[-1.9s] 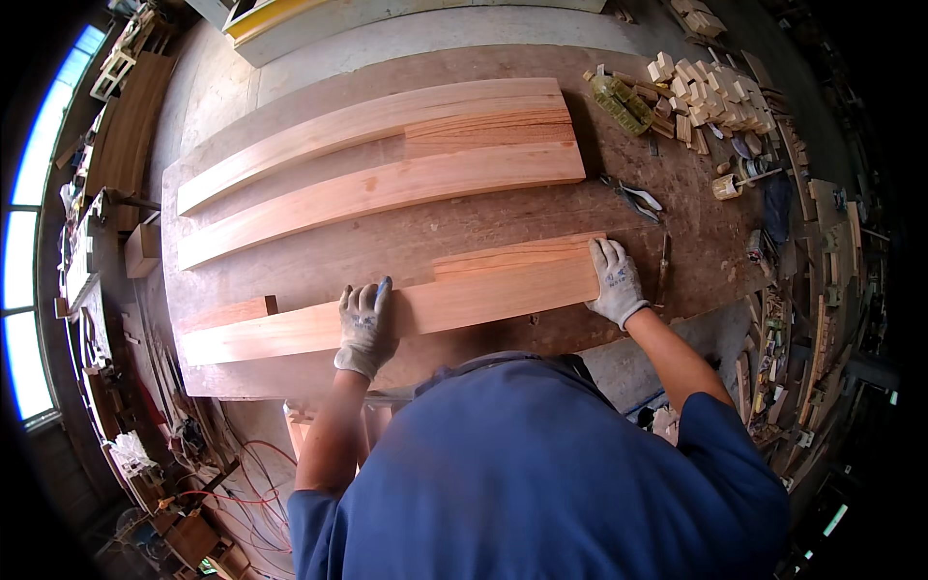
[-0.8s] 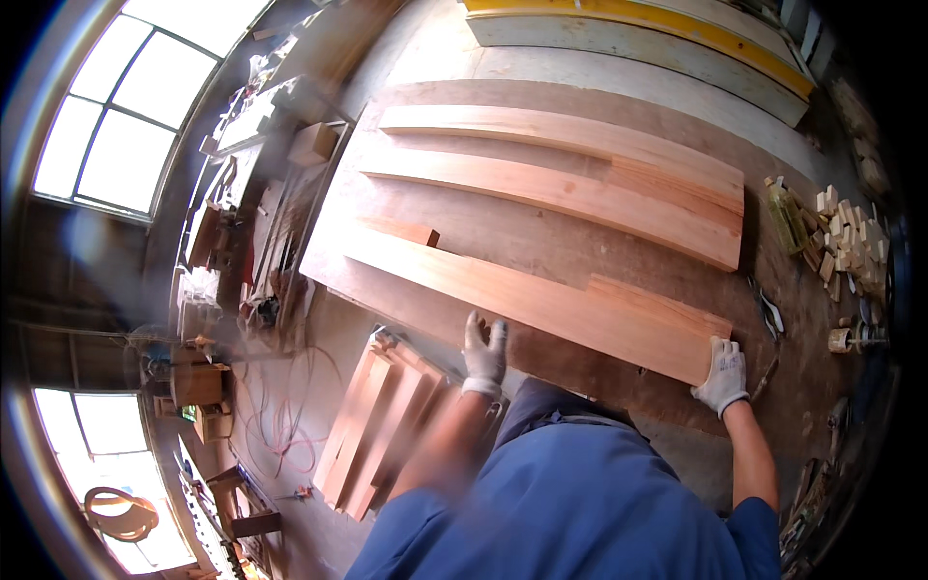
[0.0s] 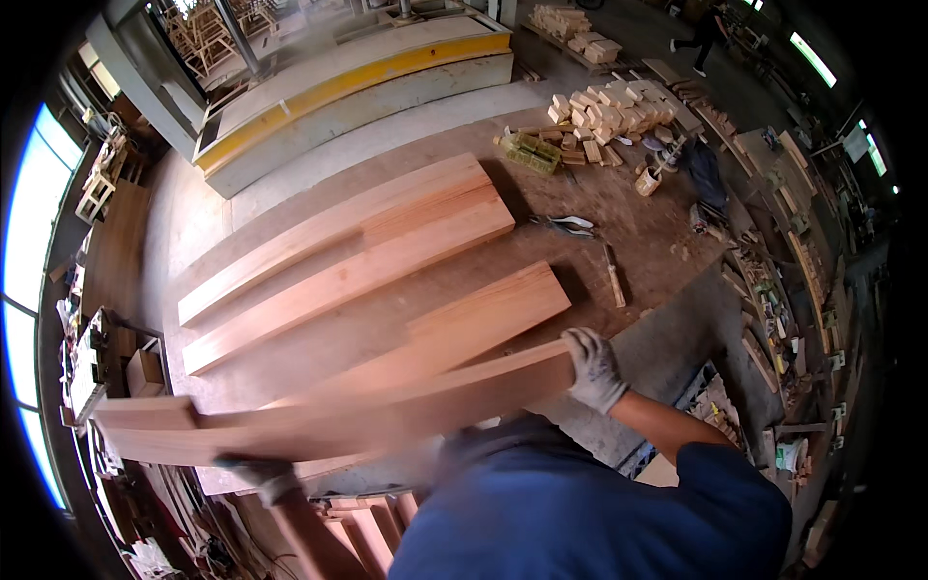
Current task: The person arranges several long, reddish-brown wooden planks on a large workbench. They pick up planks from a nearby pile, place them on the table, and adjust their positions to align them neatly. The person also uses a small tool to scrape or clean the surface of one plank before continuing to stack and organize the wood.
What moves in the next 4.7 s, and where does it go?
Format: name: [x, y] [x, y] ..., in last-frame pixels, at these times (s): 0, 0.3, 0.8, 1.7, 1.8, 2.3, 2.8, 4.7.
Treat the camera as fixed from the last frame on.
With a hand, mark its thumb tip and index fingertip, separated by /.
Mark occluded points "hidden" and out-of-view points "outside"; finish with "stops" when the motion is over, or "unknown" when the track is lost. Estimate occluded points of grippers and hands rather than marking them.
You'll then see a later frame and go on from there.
long wooden plank with a glued block: [348, 423] [229, 435] [361, 276] [414, 374] [416, 376] [404, 367] stops
left hand: [222, 461]/[236, 423] [84, 407]/[95, 384] [304, 323]/[276, 335] [407, 405]/[387, 364] [401, 413]/[378, 365] [375, 409]/[360, 351] [375, 401]/[361, 351] [369, 398]/[363, 352]
right hand: [560, 384]/[564, 338] [468, 423]/[453, 394] [552, 307]/[548, 304] [576, 324]/[562, 274] [574, 332]/[565, 274] [562, 322]/[561, 263] [557, 320]/[554, 256] [562, 314]/[555, 257]

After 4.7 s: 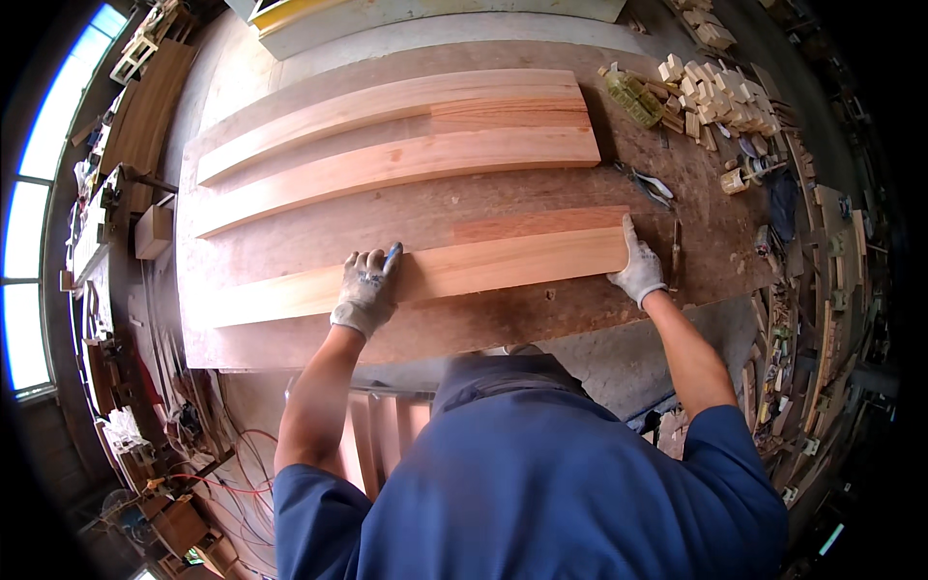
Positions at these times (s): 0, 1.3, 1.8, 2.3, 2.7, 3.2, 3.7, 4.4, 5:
left hand: [390, 296]/[398, 245] [425, 298]/[418, 238] stops

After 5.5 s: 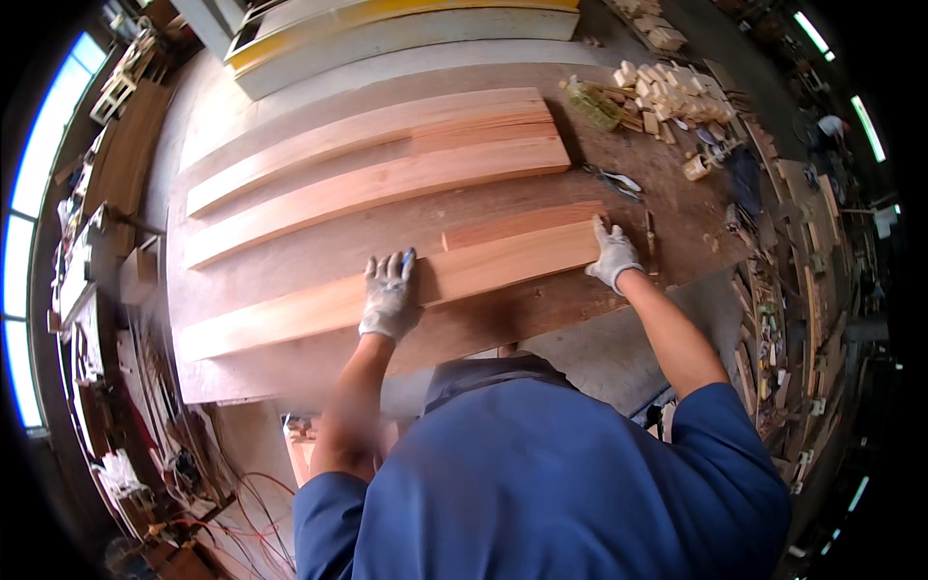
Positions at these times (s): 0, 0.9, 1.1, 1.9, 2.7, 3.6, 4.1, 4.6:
left hand: [421, 307]/[410, 249] [347, 320]/[339, 268] [346, 318]/[339, 268] [340, 311]/[340, 266] [341, 313]/[338, 268] unknown

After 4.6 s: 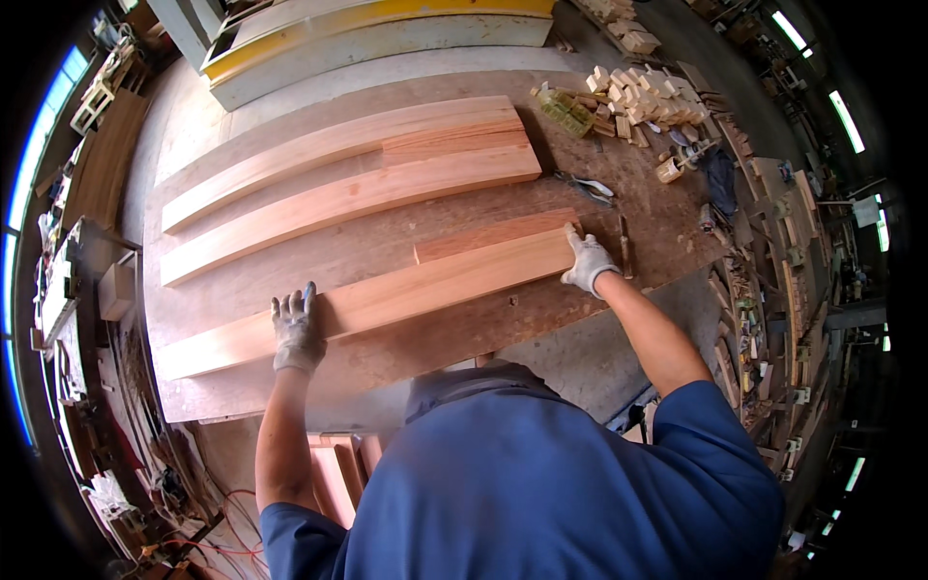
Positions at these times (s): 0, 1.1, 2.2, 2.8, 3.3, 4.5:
long wooden plank with a glued block: [384, 299] [385, 297] [386, 298] [382, 299] [356, 311] [229, 360]
left hand: [320, 339]/[309, 284] [321, 340]/[308, 285] [319, 337]/[309, 285] [318, 334]/[310, 284] [372, 338]/[354, 304] [380, 474]/[383, 475]
right hand: [566, 280]/[570, 224] [565, 281]/[569, 224] [566, 280]/[570, 224] [568, 277]/[572, 221] [560, 269]/[553, 210] [273, 338]/[238, 295]

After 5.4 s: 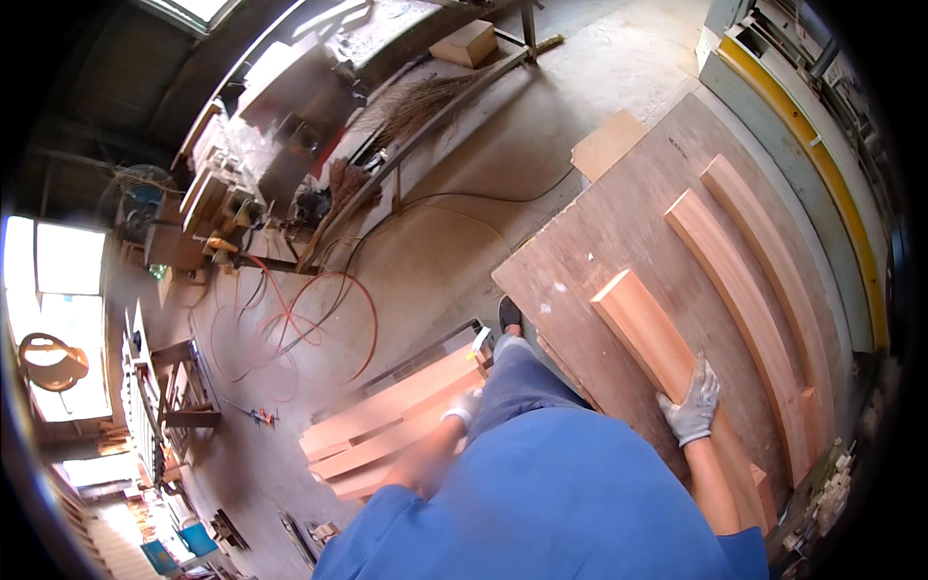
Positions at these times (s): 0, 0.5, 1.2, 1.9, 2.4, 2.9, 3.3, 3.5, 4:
long wooden plank with a glued block: [690, 391] [691, 408] [692, 414] [715, 433] stops
short wide reddish board: [290, 84] [290, 84] [290, 84] [290, 84] [294, 77] [283, 83] [288, 91] [306, 100] [350, 128]
short wide reddish board: hidden hidden hidden [304, 92] [307, 91] [297, 98] [322, 102] [343, 104] hidden
left hand: [485, 397]/[484, 395] [467, 326]/[465, 332] [404, 281]/[401, 296] [246, 119]/[257, 138] [250, 109]/[263, 124] [249, 127]/[262, 133] [288, 136]/[301, 139] [315, 141]/[329, 142] [334, 172]/[354, 173]
right hand: [663, 397]/[705, 352] [620, 343]/[665, 295] [621, 343]/[664, 295] [569, 322]/[611, 310] [546, 320]/[584, 327] [546, 315]/[579, 324] [391, 170]/[431, 163] [321, 125]/[354, 135] [345, 137]/[368, 141]

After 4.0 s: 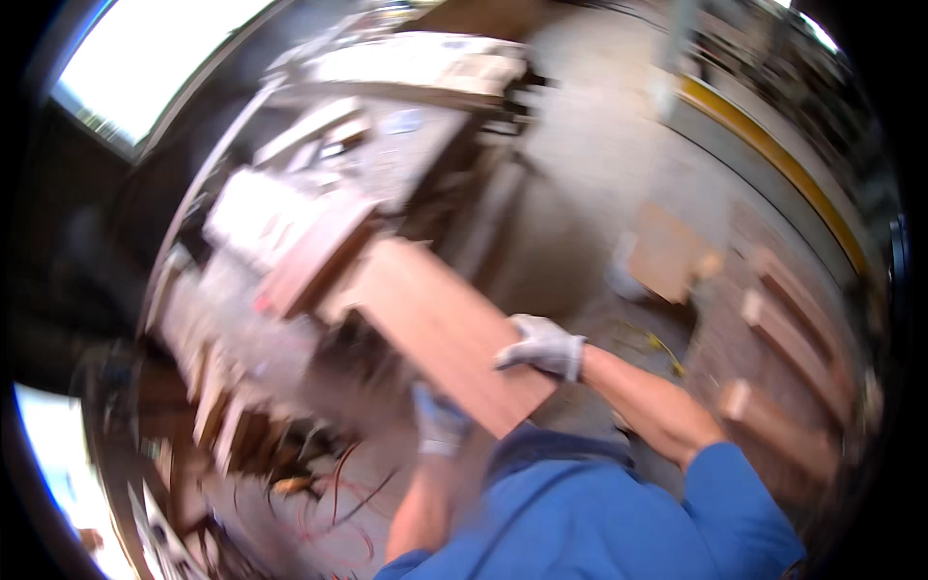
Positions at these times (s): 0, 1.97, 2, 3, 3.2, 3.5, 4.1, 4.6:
short wide reddish board: [447, 333] [789, 444] [790, 446] [800, 483] [808, 482] [822, 473] [839, 453] [828, 478]
short wide reddish board: hidden [779, 435] [781, 437] [803, 473] [811, 472] [825, 465] [818, 447] [845, 388]
left hand: [424, 383]/[438, 373] [802, 403]/[793, 407] [804, 405]/[795, 410] [820, 452]/[810, 459] [827, 455]/[815, 464] [828, 468]/[811, 478] [825, 440]/[814, 440] [855, 395]/[847, 385]
right hand: [489, 368]/[493, 353] [786, 472]/[789, 459] [789, 474]/[791, 463] [804, 509]/[799, 508] [807, 508]/[804, 505] [817, 497]/[814, 496] [832, 471]/[829, 475] [828, 489]/[824, 492]

